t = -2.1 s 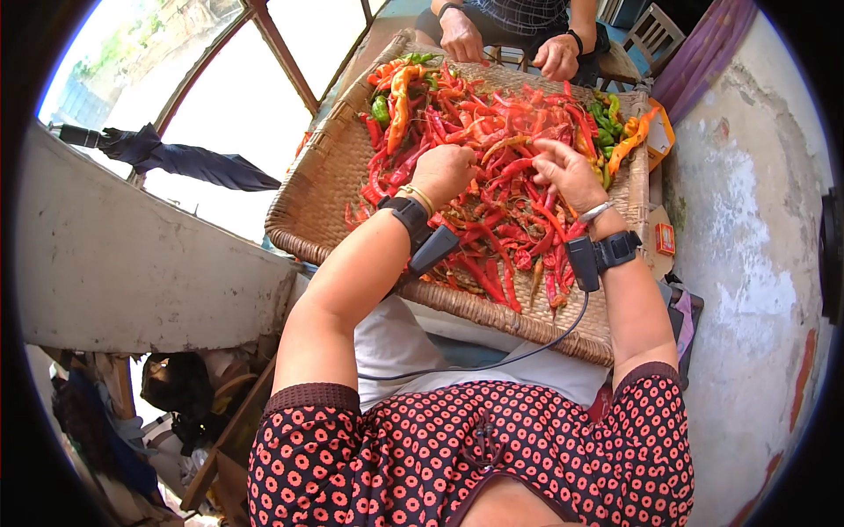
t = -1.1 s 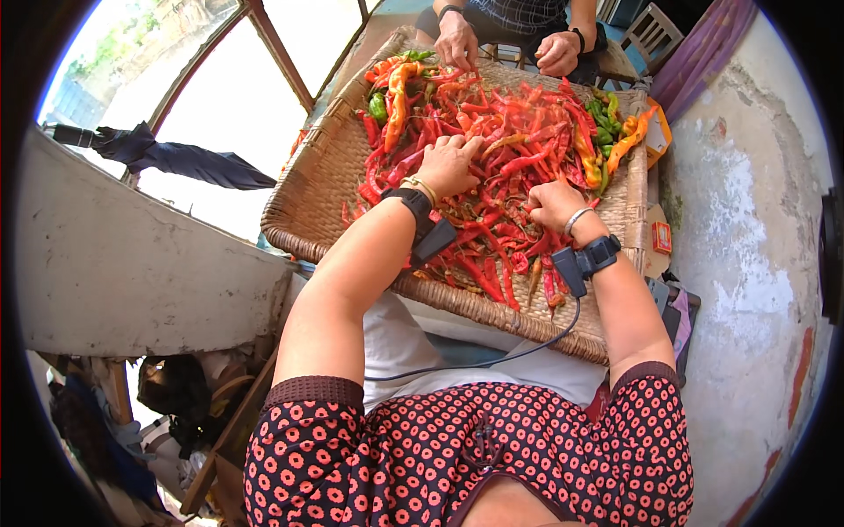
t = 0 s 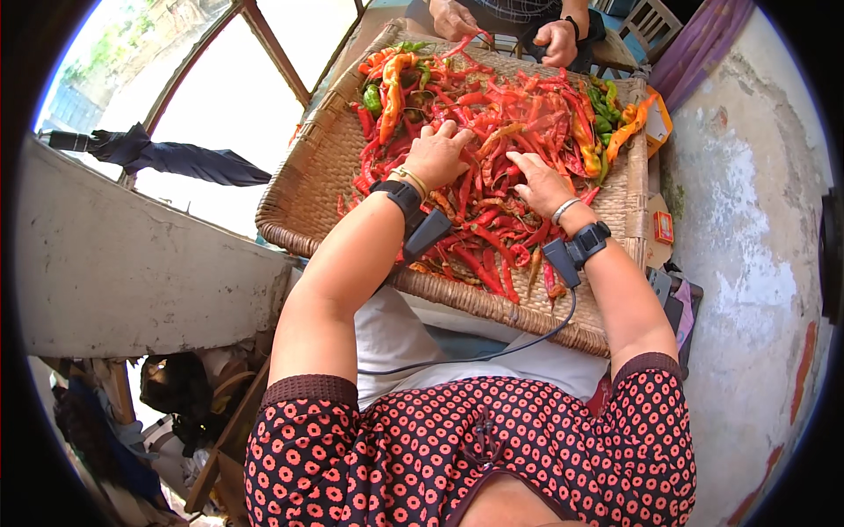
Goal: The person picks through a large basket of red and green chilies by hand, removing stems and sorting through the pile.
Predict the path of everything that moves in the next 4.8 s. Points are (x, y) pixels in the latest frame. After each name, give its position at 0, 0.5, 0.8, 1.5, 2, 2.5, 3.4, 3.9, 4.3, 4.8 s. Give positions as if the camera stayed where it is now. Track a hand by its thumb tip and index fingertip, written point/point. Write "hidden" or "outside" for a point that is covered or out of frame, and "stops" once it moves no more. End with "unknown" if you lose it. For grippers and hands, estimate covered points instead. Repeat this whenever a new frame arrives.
left hand: (463, 161)/(467, 131) (454, 203)/(457, 184) (457, 162)/(443, 156) (492, 194)/(490, 183) (493, 183)/(492, 180) (462, 123)/(460, 129) (476, 190)/(460, 183) (469, 181)/(458, 179) (473, 185)/(464, 178) (482, 165)/(469, 158)
right hand: (519, 187)/(511, 156) (525, 191)/(523, 181) (532, 155)/(527, 156) (503, 177)/(500, 172) (511, 169)/(510, 168) (529, 164)/(525, 157) (526, 158)/(521, 148) (489, 218)/(491, 208) (487, 205)/(504, 203) (511, 177)/(520, 180)

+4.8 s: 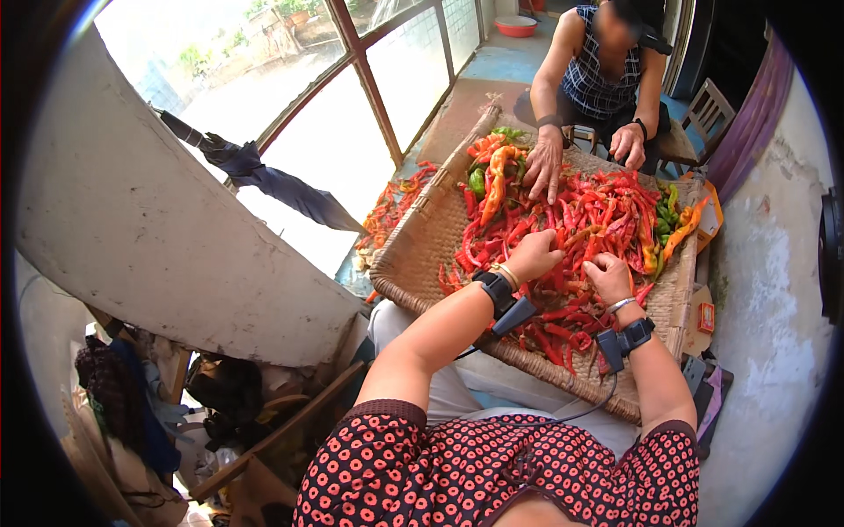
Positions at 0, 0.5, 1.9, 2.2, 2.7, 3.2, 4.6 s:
red chili: hidden hidden (542, 236) (555, 254) hidden hidden hidden
left hand: (563, 256)/(552, 248) (564, 264)/(557, 254) (550, 229)/(553, 244) (557, 230)/(560, 241) (553, 256)/(540, 253) (544, 267)/(541, 262) (536, 260)/(538, 257)
right hand: (585, 268)/(591, 271) (588, 248)/(589, 258) (557, 259)/(555, 254) (562, 263)/(561, 264) (581, 248)/(580, 240) (567, 278)/(574, 270) (574, 228)/(567, 228)

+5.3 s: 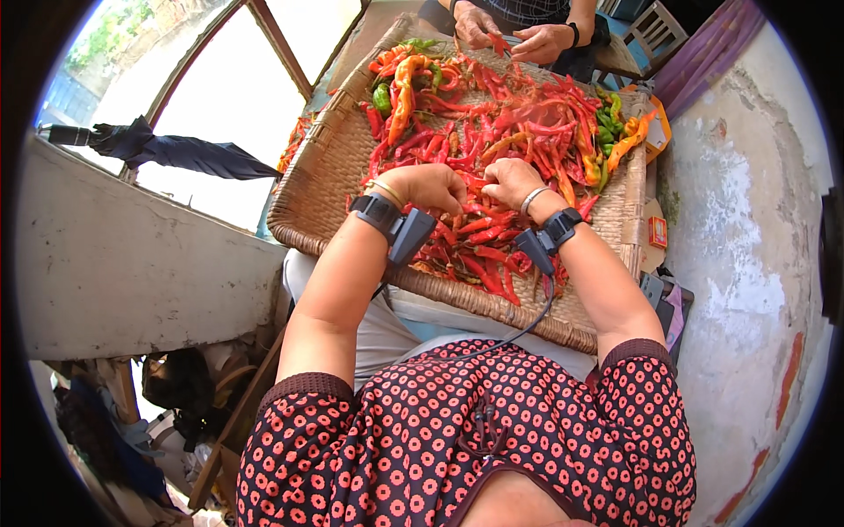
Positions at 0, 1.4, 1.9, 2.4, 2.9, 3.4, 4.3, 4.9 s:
small red chili: (475, 183) (496, 136) hidden hidden hidden hidden hidden hidden
thick red chili: hidden hidden (475, 236) (497, 119) hidden hidden hidden hidden
red chili: hidden hidden hidden (451, 144) (450, 138) (488, 111) hidden hidden
left hand: (457, 213)/(457, 210) (467, 159)/(460, 159) (447, 176)/(429, 167) (439, 155)/(436, 153) (443, 148)/(440, 151) (492, 137)/(488, 135) (493, 201)/(491, 191) (505, 203)/(501, 193)
right hand: (486, 191)/(492, 183) (475, 143)/(473, 146) (487, 237)/(484, 227) (508, 117)/(506, 116) (498, 250)/(494, 237) (513, 198)/(506, 193) (525, 214)/(523, 207) (526, 214)/(530, 210)

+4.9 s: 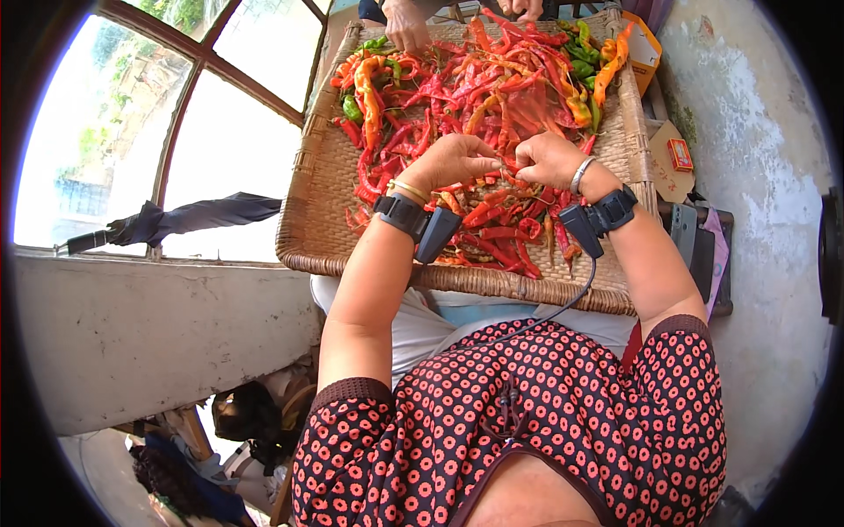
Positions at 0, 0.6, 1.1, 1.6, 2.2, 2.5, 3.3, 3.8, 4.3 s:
orange-red chili: hidden hidden hidden hidden hidden (485, 183) (456, 117) hidden hidden
left hand: (496, 172)/(492, 162) (454, 171)/(451, 165) (447, 133)/(446, 139) (482, 150)/(485, 135) (447, 115)/(447, 112) (475, 188)/(476, 180) (450, 144)/(447, 155) (401, 165)/(390, 158) (404, 155)/(397, 153)
right hand: (521, 177)/(525, 170) (517, 197)/(516, 187) (527, 202)/(538, 199) (513, 194)/(524, 199) (499, 199)/(497, 191) (503, 204)/(504, 197) (511, 164)/(505, 156) (497, 214)/(485, 198) (498, 216)/(495, 206)

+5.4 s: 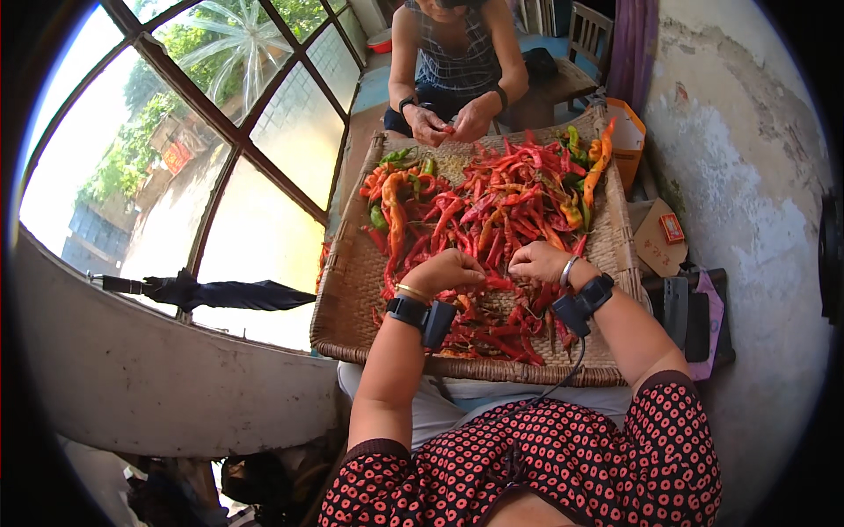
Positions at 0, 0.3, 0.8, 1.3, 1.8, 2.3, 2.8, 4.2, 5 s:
red chili: hidden hidden hidden (463, 251) (458, 223) hidden hidden hidden hidden
left hand: (484, 276)/(485, 279) (459, 235)/(449, 218) (484, 288)/(487, 280) (466, 265)/(464, 262) (460, 231)/(451, 215) (484, 256)/(482, 246) (483, 276)/(484, 261) (486, 255)/(487, 237) (485, 271)/(496, 248)
right hand: (512, 278)/(514, 278) (539, 284)/(544, 271) (532, 296)/(537, 285) (508, 300)/(513, 295) (500, 268)/(504, 278) (506, 267)/(506, 270) (529, 304)/(525, 291) (519, 277)/(509, 254) (498, 267)/(487, 263)

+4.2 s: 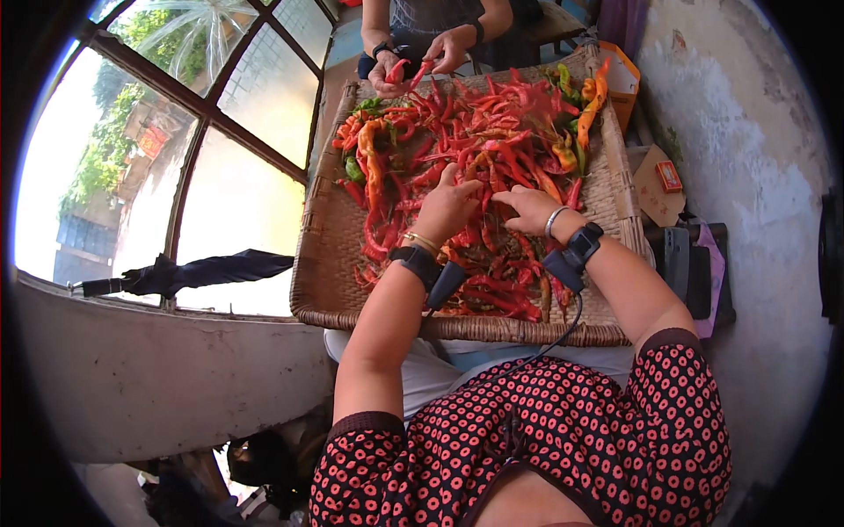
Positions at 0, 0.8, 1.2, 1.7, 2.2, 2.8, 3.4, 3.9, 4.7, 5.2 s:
plump red chili: hidden hidden hidden (467, 179) (425, 173) hidden hidden hidden hidden hidden
left hand: (473, 202)/(473, 182) (472, 219)/(483, 194) (484, 214)/(492, 202) (455, 180)/(451, 171) (425, 164)/(432, 166) (463, 197)/(463, 179) (475, 213)/(468, 197) (468, 227)/(461, 222) (462, 214)/(460, 208) (465, 230)/(461, 226)
right hand: (510, 224)/(498, 200) (486, 214)/(474, 210) (492, 190)/(479, 189) (510, 205)/(509, 185) (491, 215)/(483, 202) (491, 221)/(488, 215) (496, 220)/(493, 206) (495, 193)/(494, 188) (503, 201)/(503, 194) (484, 190)/(484, 175)

